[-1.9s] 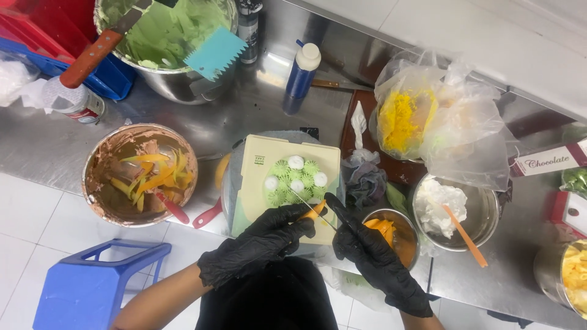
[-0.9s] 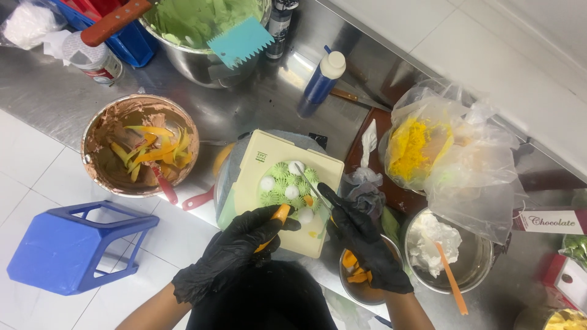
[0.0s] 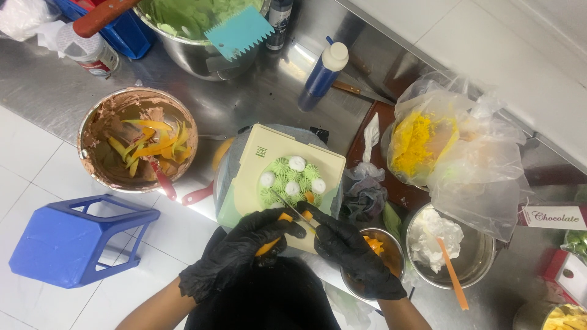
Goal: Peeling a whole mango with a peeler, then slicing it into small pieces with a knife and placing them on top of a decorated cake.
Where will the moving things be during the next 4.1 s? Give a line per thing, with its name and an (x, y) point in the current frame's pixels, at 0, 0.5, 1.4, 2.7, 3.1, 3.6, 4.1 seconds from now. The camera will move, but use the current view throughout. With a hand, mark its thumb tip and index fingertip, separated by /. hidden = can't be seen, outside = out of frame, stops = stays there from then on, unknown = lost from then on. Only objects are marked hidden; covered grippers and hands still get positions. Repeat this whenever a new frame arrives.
small knife with yellow handle: (295, 212) (300, 204) (288, 202) (295, 188) (297, 170) (282, 210) (275, 204)
peeled mango slice: (275, 234) (250, 217) (260, 214) (268, 209) (262, 198) (288, 210) (294, 213)
left hand: (276, 225)/(285, 216) (251, 217)/(259, 197) (259, 223)/(268, 192) (274, 223)/(281, 187) (255, 212)/(264, 181) (287, 222)/(297, 198) (292, 222)/(301, 204)
right hand: (323, 238)/(314, 215) (320, 237)/(312, 206) (310, 227)/(299, 200) (314, 212)/(304, 184) (318, 204)/(307, 174) (321, 245)/(315, 222) (308, 231)/(301, 202)

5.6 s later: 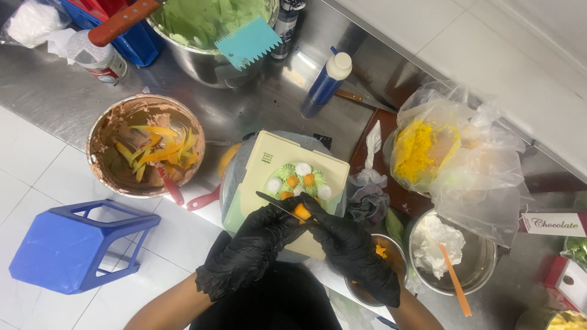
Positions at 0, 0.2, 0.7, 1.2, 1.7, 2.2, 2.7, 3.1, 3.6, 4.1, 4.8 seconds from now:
small knife with yellow handle: (283, 207) (295, 199) (319, 184) (328, 177) (333, 193) (269, 175) (270, 166) (429, 230) (440, 306) (438, 284) (432, 281)
peeled mango slice: (301, 214) (303, 213) (272, 190) (317, 205) hidden hidden hidden (280, 195) stops
left hand: (294, 220)/(306, 204) (302, 221)/(307, 198) (270, 198)/(270, 174) (311, 218)/(312, 189) (270, 175)/(265, 150) (233, 189)/(228, 169) (233, 197)/(228, 176) (335, 306)/(343, 290) (359, 248)/(358, 243) (361, 248)/(354, 244) (376, 293)/(385, 289)
right hand: (313, 231)/(309, 206) (322, 225)/(313, 203) (340, 212)/(332, 193) (320, 217)/(320, 200) (317, 200)/(317, 187) (284, 193)/(285, 184) (288, 188)/(292, 180) (412, 250)/(416, 234) (419, 319)/(411, 307) (419, 300)/(411, 289) (433, 306)/(418, 288)

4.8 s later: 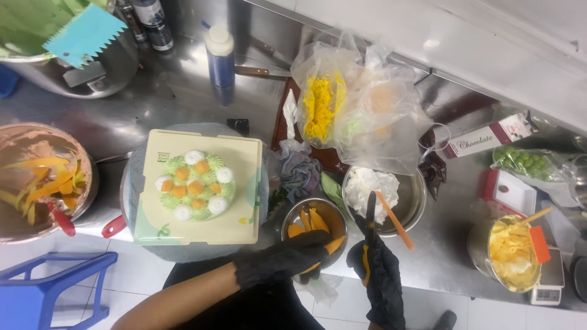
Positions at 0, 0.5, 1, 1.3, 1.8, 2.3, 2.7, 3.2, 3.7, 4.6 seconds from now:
small knife with yellow handle: (370, 225) (203, 235) (178, 235) (187, 228) (196, 215) (205, 199) (202, 191) (206, 227) (222, 238) (240, 209)
peeled mango slice: (327, 251) (219, 230) (206, 251) (205, 257) (166, 240) (166, 242) (167, 239) (191, 235) (224, 240) (222, 252)
left hand: (321, 252)/(331, 246) (209, 251)/(219, 249) (202, 252)/(217, 250) (199, 246)/(217, 237) (167, 245)/(180, 226) (167, 247)/(181, 230) (170, 245)/(185, 232) (180, 247)/(195, 233) (222, 254)/(229, 255) (215, 256)/(234, 249)
right hand: (374, 246)/(360, 235) (245, 251)/(225, 210) (217, 251)/(195, 217) (224, 242)/(201, 217) (235, 234)/(209, 205) (219, 230)/(210, 185) (214, 220)/(216, 168) (239, 237)/(224, 196) (264, 258)/(250, 236) (246, 222)/(233, 199)

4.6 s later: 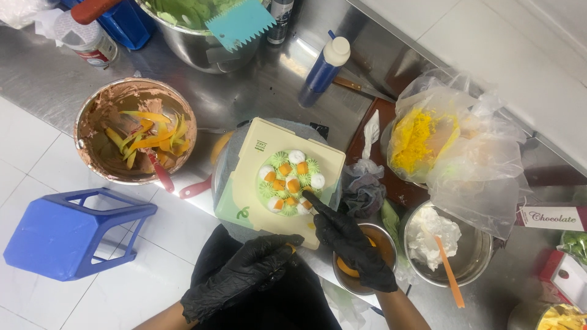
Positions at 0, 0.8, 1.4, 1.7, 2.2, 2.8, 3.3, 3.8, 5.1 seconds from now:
small knife with yellow handle: (314, 213) (339, 204) (283, 237) (284, 227) (325, 182) (333, 153) (276, 220) (268, 215) (285, 127)
peeled mango slice: (291, 248) (274, 242) (292, 237) (292, 249) (265, 226) (266, 216) (281, 219) (280, 224) (249, 212)
left hand: (286, 251)/(300, 249) (271, 240)/(280, 216) (286, 248)/(293, 236) (292, 241)/(300, 243) (260, 242)/(273, 197) (254, 221)/(265, 201) (272, 228)/(281, 223) (270, 224)/(280, 214) (243, 206)/(256, 187)
right hand: (318, 227)/(308, 201) (319, 212)/(328, 178) (320, 267)/(314, 247) (314, 253)/(308, 223) (331, 200)/(326, 175) (324, 180)/(332, 151) (311, 244)/(297, 215) (300, 237)/(290, 208) (292, 155)/(298, 124)

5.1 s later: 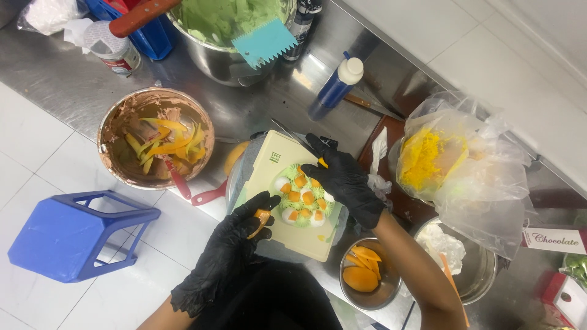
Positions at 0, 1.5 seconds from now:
small knife with yellow handle: (299, 140) (372, 264)
peeled mango slice: (260, 222) (352, 285)
left hand: (255, 216)/(268, 198) (349, 294)/(355, 277)
right hand: (304, 169)/(311, 138) (368, 277)/(373, 270)

